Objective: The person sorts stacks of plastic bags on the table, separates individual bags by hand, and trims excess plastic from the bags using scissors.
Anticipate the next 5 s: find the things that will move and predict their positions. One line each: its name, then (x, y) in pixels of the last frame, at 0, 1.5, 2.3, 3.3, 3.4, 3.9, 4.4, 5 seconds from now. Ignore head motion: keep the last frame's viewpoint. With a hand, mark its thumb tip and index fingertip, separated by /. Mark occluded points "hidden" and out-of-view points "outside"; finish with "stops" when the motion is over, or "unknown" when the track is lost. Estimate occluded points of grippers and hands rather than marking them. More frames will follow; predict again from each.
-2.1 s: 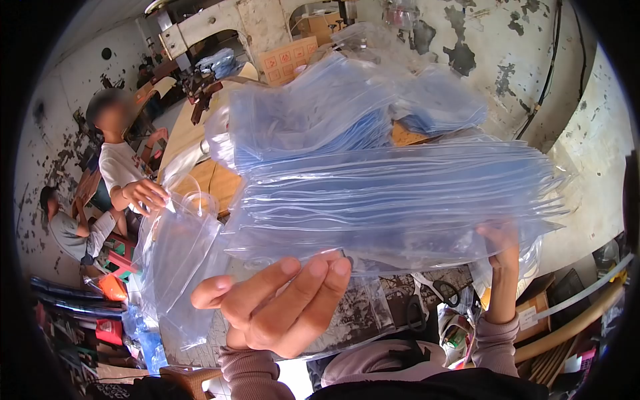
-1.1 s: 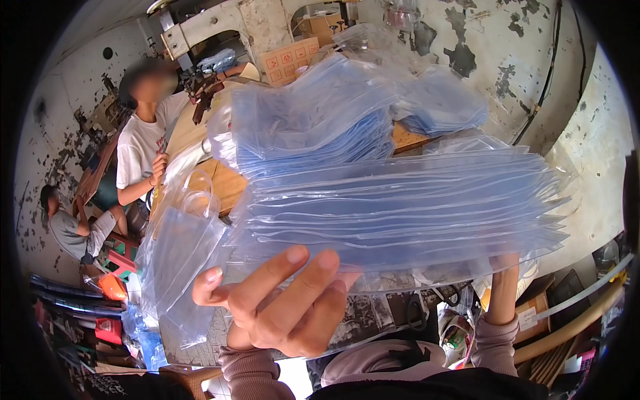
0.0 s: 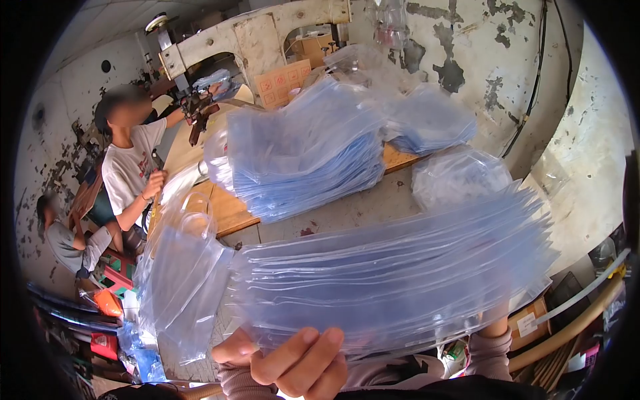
stack of clear bluish plastic bags: (390, 280) (397, 213) (446, 248) stops
left hand: (357, 347)/(340, 364) (300, 273)/(288, 254) (388, 264)/(384, 264) (394, 253)/(393, 261) stops
right hand: (474, 249)/(474, 236) (488, 206)/(486, 191) (495, 210)/(497, 197) (480, 305)/(494, 290) (482, 302)/(496, 286) (478, 301)/(487, 290) (473, 304)/(478, 292) (464, 312)/(464, 301)

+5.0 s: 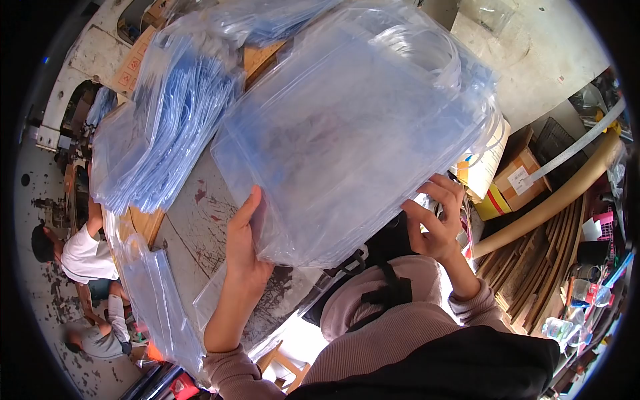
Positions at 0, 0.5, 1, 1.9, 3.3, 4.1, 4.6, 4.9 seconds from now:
stack of clear bluish plastic bags: (348, 138) (345, 139) (342, 138) (342, 143) (339, 144) (335, 142) (327, 140) (322, 137)
right hand: (415, 214)/(402, 203) (414, 213)/(402, 204) (418, 213)/(408, 204) (388, 251)/(371, 238) (381, 250)/(352, 238) (373, 253)/(346, 237) (361, 247)/(341, 232) (342, 220)/(334, 205)

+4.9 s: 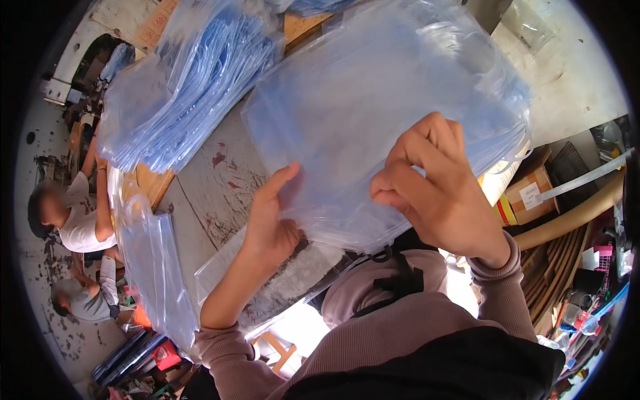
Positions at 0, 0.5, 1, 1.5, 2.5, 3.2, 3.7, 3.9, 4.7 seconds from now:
stack of clear bluish plastic bags: (380, 115) (367, 119) (372, 123) (372, 125) (371, 122) (376, 122) (372, 117) (369, 119) (356, 128)
left hand: (293, 163)/(311, 163) (358, 236)/(351, 211) (347, 212)/(351, 200) (362, 237)/(366, 219) (357, 231)/(362, 217) (361, 232)/(365, 223) (366, 255)/(362, 218) (366, 254)/(364, 219) (358, 255)/(367, 241)
right hand: (392, 204)/(392, 187) (384, 208)/(391, 193) (385, 219)/(388, 198) (392, 224)/(394, 208) (391, 225)/(394, 214) (392, 227)/(393, 214) (397, 251)/(397, 230) (389, 245)/(385, 208) (384, 235)/(384, 226)

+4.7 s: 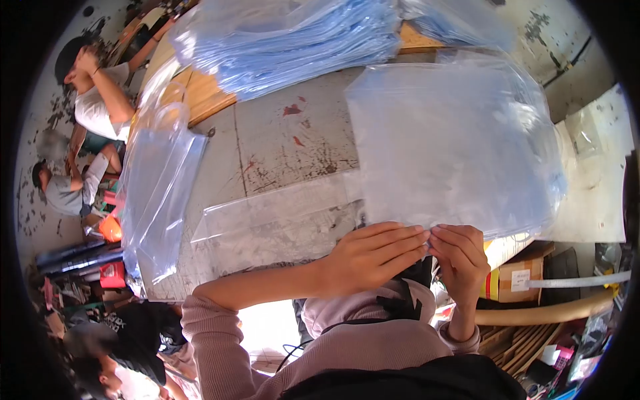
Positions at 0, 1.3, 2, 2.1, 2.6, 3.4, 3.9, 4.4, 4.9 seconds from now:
stack of clear bluish plastic bags: (452, 150) (445, 151) (453, 151) (454, 157) (460, 152) (472, 152) (540, 60) (460, 8) (464, 4)
left hand: (404, 257)/(420, 248) (394, 145)/(389, 138) (397, 155)/(390, 140) (397, 158)/(390, 141) (398, 141)/(383, 132) (412, 143)/(396, 124) (516, 21)/outside outside outside
right hand: (429, 249)/(436, 240) (434, 249)/(437, 240) (432, 249)/(436, 241) (436, 253)/(442, 244) (548, 169)/(551, 175) (543, 190)/(547, 178) (612, 128)/(609, 115) (512, 32)/(520, 33) (506, 23)/(529, 29)

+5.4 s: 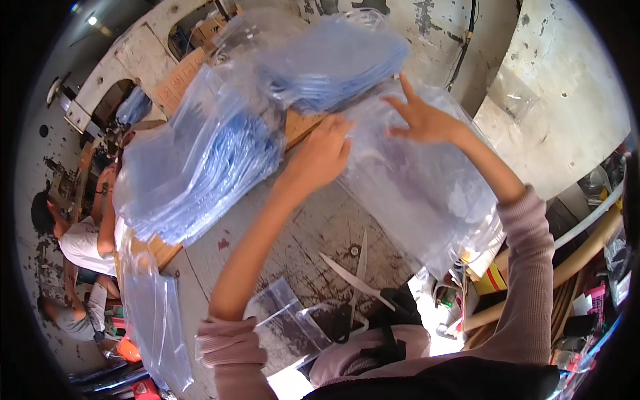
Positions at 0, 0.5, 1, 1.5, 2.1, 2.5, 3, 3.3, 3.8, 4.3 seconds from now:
stack of clear bluish plastic bags: (420, 175) (420, 175) (423, 169) (419, 164) (417, 163) (418, 152) (414, 153) (415, 160) (418, 156) (430, 141)
left hand: (347, 142)/(353, 122) (358, 238)/(360, 225) (417, 245)/(422, 226) (426, 224)/(427, 208) (423, 230)/(433, 212) (420, 241)/(431, 223) (430, 248)/(442, 234) (395, 249)/(408, 236) (421, 207)/(421, 192) (410, 233)/(415, 208)
right hand: (389, 133)/(383, 96) (433, 286)/(432, 245) (519, 209)/(509, 179) (450, 220)/(450, 202) (442, 235)/(446, 209) (470, 205)/(469, 189) (477, 162)/(478, 147) (459, 228)/(459, 216) (470, 182)/(471, 167) (466, 207)/(457, 191)

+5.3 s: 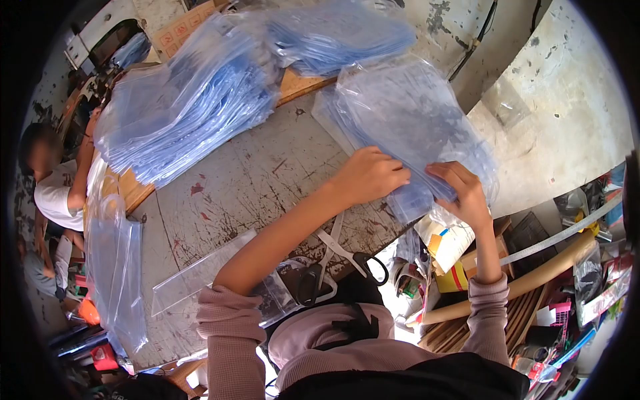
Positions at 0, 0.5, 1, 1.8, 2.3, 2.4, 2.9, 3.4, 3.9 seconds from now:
stack of clear bluish plastic bags: (415, 130) (433, 102) (411, 128) (421, 99) (413, 122) (411, 122) (438, 78) (416, 121) (417, 113)
left hand: (403, 188)/(399, 176) (401, 215)/(411, 191) (412, 198)/(404, 193) (390, 215)/(402, 182) (398, 202)/(403, 188) (401, 186)/(398, 180) (405, 200)/(412, 168) (394, 194)/(394, 181) (419, 197)/(427, 157)
right hand: (434, 199)/(433, 171) (487, 139)/(495, 122) (418, 210)/(429, 180) (470, 158)/(465, 137) (433, 189)/(434, 168) (428, 193)/(432, 169) (491, 116)/(495, 100) (436, 195)/(431, 172) (465, 147)/(471, 130)

